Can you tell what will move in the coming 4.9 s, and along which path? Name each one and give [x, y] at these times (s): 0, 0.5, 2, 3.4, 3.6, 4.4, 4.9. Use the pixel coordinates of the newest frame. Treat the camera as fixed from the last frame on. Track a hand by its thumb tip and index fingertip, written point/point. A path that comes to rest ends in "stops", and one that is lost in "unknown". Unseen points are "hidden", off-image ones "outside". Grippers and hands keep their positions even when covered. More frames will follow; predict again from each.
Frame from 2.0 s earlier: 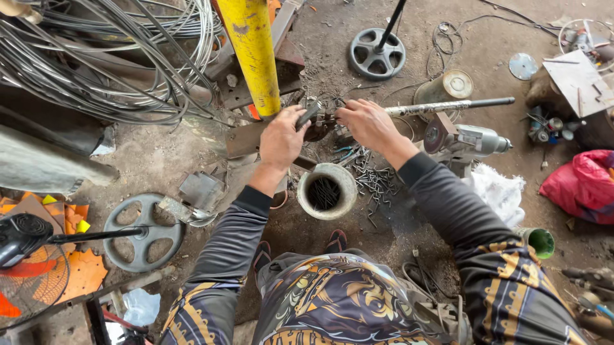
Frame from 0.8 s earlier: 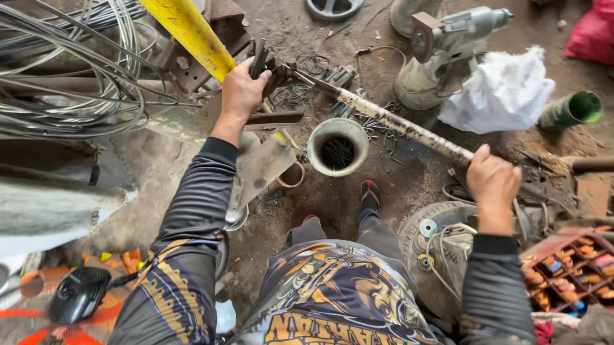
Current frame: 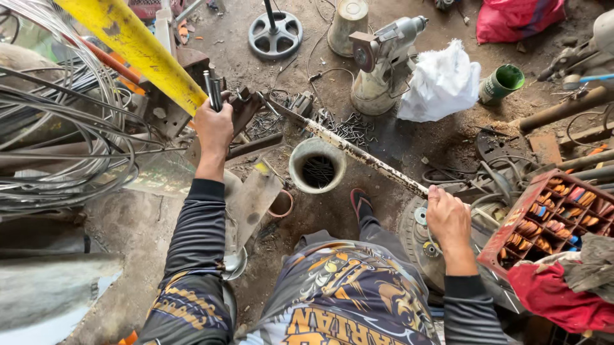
long chipped white lever of a rod bender: [365, 158] [364, 160] [350, 163] [380, 129] [383, 129] [388, 87] [359, 64]
bundle of short metal rods: [214, 94] [215, 121] [246, 109] [325, 143] [349, 182] [339, 188] [243, 95]
left hand: [227, 102]/[227, 94] [228, 114]/[235, 118] [264, 101]/[264, 111] [342, 154]/[347, 156] [358, 187]/[358, 191] [344, 187]/[348, 192] [245, 103]/[235, 99]
right hand: [434, 188]/[438, 194] [438, 196]/[438, 206] [436, 205]/[436, 225] [454, 122]/[459, 136] [456, 119]/[460, 132] [434, 59]/[433, 75] [391, 34]/[398, 47]

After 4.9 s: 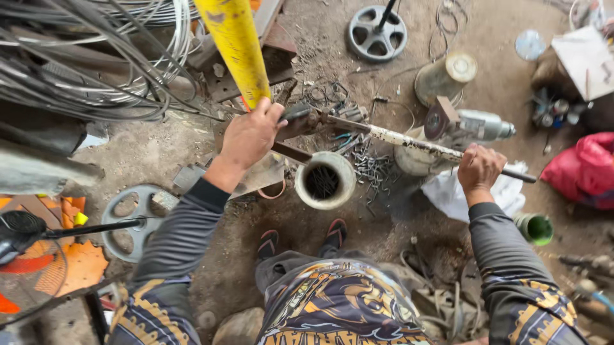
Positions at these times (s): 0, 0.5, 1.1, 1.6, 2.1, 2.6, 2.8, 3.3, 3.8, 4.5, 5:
long chipped white lever of a rod bender: [422, 147] [429, 114] [419, 108] [418, 111] [423, 127] [428, 149] [416, 191] [352, 241] [333, 237] stops
bundle of short metal rods: [290, 114] [266, 141] [274, 140] [273, 137] [273, 137] [271, 132] [273, 125] [268, 123] [275, 119] [271, 129] [278, 133]
left hand: [285, 123]/[279, 113] [264, 140]/[269, 119] [264, 137]/[271, 127] [262, 135]/[270, 124] [262, 134]/[270, 121] [262, 132]/[268, 119] [262, 128]/[269, 117] [259, 128]/[260, 114] [262, 124]/[265, 112] [264, 133]/[265, 120] [271, 136]/[270, 123]
right hand: [472, 146]/[467, 160] [471, 104]/[471, 105] [457, 91]/[460, 97] [457, 96]/[460, 101] [464, 118]/[465, 123] [480, 152]/[480, 164] [467, 223]/[463, 234] [373, 303]/[368, 307] [344, 309]/[341, 312] [330, 307]/[333, 318] [325, 308]/[327, 320]

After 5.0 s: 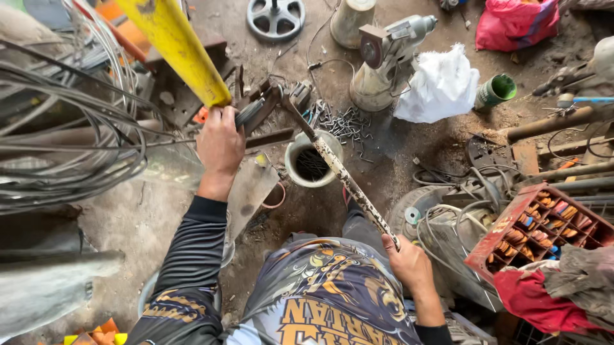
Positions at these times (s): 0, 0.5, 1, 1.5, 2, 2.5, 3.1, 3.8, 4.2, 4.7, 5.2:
long chipped white lever of a rod bender: [345, 177] [351, 17] [351, 17] [351, 17] [353, 35] [381, 83] [375, 145] [366, 170] [356, 178] [357, 188] [354, 173]
bundle of short metal rods: [246, 115] [256, 109] [267, 117] [247, 87] [252, 87] [250, 85] [240, 82] [188, 102] [213, 98] [257, 104] [259, 99]
single bent metal rod: hidden hidden [270, 89] [266, 92] [274, 96] [274, 96] [274, 96] [274, 96] [274, 96] [279, 99] [284, 103]
left hand: [242, 122]/[234, 111] [249, 115]/[244, 107] [280, 111]/[285, 119] [256, 86]/[247, 86] [263, 94]/[248, 87] [262, 94]/[248, 86] [244, 97]/[245, 89] [205, 94]/[208, 101] [237, 102]/[243, 116] [275, 107]/[273, 120] [279, 107]/[278, 111]
right hand: [384, 234]/[393, 246] [399, 106]/[409, 100] [280, 96]/[279, 98] [288, 70]/[281, 69] [358, 13]/[359, 23] [430, 62]/[437, 77] [461, 173]/[462, 190] [442, 222]/[440, 239] [432, 236]/[428, 253] [427, 245]/[423, 262] [434, 221]/[432, 237]

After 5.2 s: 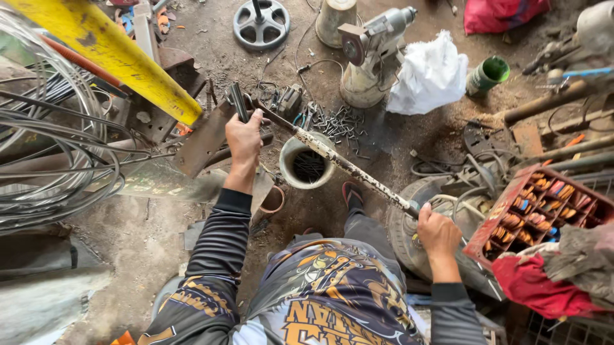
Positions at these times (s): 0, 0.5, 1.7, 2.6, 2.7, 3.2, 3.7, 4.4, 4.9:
long chipped white lever of a rod bender: [345, 165] [374, 116] [357, 89] [339, 44] [328, 32] [307, 26] [326, 33] [346, 53] [372, 116]
bundle of short metal rods: [239, 103] [256, 107] [310, 127] [233, 109] [224, 115] [239, 114] [239, 116] [236, 119] [234, 106]
left hand: [258, 109]/[259, 113] [277, 108]/[289, 106] [319, 134]/[308, 135] [226, 117]/[219, 105] [225, 125]/[216, 115] [232, 123]/[227, 112] [233, 127]/[226, 111] [234, 129]/[228, 113] [233, 116]/[225, 109]
right hand: [430, 203]/[431, 219] [441, 104]/[443, 118] [424, 52]/[434, 67] [340, 16]/[342, 18] [330, 5]/[335, 6] [302, 1]/[308, 3] [323, 9]/[330, 10] [374, 14]/[385, 19] [441, 106]/[449, 124]

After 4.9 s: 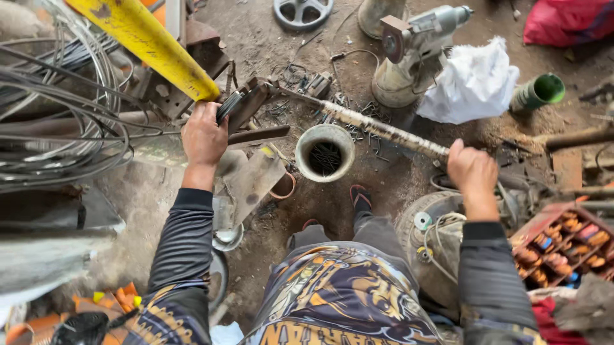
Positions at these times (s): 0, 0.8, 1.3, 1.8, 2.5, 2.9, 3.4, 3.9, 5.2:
long chipped white lever of a rod bender: [384, 131] [351, 175] [341, 182] [383, 141] [389, 43] [389, 43] outside [380, 50] [358, 162]
bundle of short metal rods: [229, 105] [226, 96] [224, 96] [220, 107] [235, 92] [252, 72] [252, 75] [243, 81] [175, 98]
left hand: [227, 116]/[219, 108] [227, 103]/[216, 100] [225, 106]/[215, 101] [217, 115]/[211, 104] [246, 91]/[241, 93] [258, 76]/[251, 71] [259, 79]/[248, 72] [252, 85]/[243, 79] [200, 102]/[206, 95]
right hand: [458, 140]/[463, 159] [424, 257]/[421, 272] [410, 268]/[406, 285] [446, 185]/[463, 184] [283, 72]/[283, 68] [303, 56]/[297, 43] [326, 8]/[319, 8] [422, 13]/[434, 27] [434, 221]/[433, 236]

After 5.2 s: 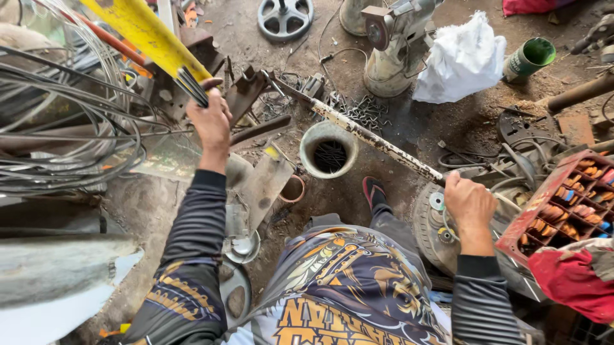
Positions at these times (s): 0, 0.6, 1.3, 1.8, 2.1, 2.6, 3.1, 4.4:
long chipped white lever of a rod bender: [369, 137] [365, 148] [378, 129] [375, 116] [372, 117] [381, 117] [394, 106] [339, 30]
bundle of short metal rods: [194, 88] [249, 79] [260, 87] [262, 107] [287, 122] [339, 162] [311, 127] [258, 103]
single bent metal rod: [274, 85] hidden hidden [296, 114] [309, 126] [345, 176] [323, 147] hidden
left hand: [217, 89]/[222, 83] [266, 81]/[273, 93] [275, 83]/[281, 86] [282, 119]/[292, 125] [305, 131]/[315, 135] [343, 167]/[344, 175] [314, 135]/[308, 136] [256, 110]/[253, 96]
right hand: [458, 172]/[458, 190] [447, 192]/[442, 216] [462, 142]/[464, 159] [464, 120]/[467, 138] [464, 120]/[466, 139] [472, 117]/[474, 136] [481, 86]/[486, 102] outside

